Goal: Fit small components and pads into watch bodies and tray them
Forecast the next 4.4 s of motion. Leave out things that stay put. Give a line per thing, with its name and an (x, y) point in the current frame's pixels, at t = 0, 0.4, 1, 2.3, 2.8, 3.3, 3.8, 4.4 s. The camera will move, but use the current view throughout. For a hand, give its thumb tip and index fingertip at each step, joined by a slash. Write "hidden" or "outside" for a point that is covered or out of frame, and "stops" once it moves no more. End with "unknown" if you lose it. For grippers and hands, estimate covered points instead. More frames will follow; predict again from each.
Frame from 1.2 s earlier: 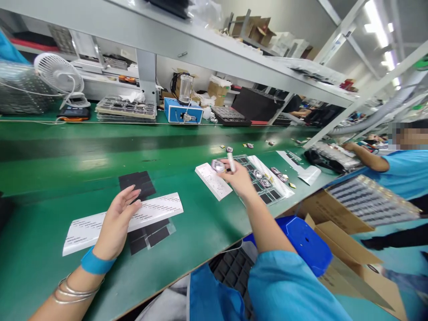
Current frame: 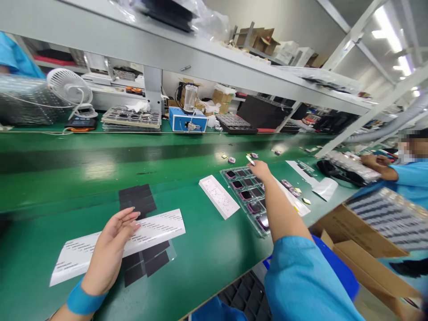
purple watch body with yellow battery: (254, 156) (242, 159) stops
purple watch body with yellow battery: (231, 160) (215, 166) (168, 183) (123, 230) (122, 228) (122, 229) (134, 231) (134, 232)
slim metal tweezers: (251, 161) hidden hidden hidden hidden hidden (208, 178) (160, 211)
left hand: (134, 218)/(132, 209) (132, 217)/(130, 210) (124, 216)/(121, 199) (137, 227)/(136, 214) (138, 226)/(136, 214) (138, 225)/(137, 214) (143, 230)/(147, 211) (143, 232)/(143, 207)

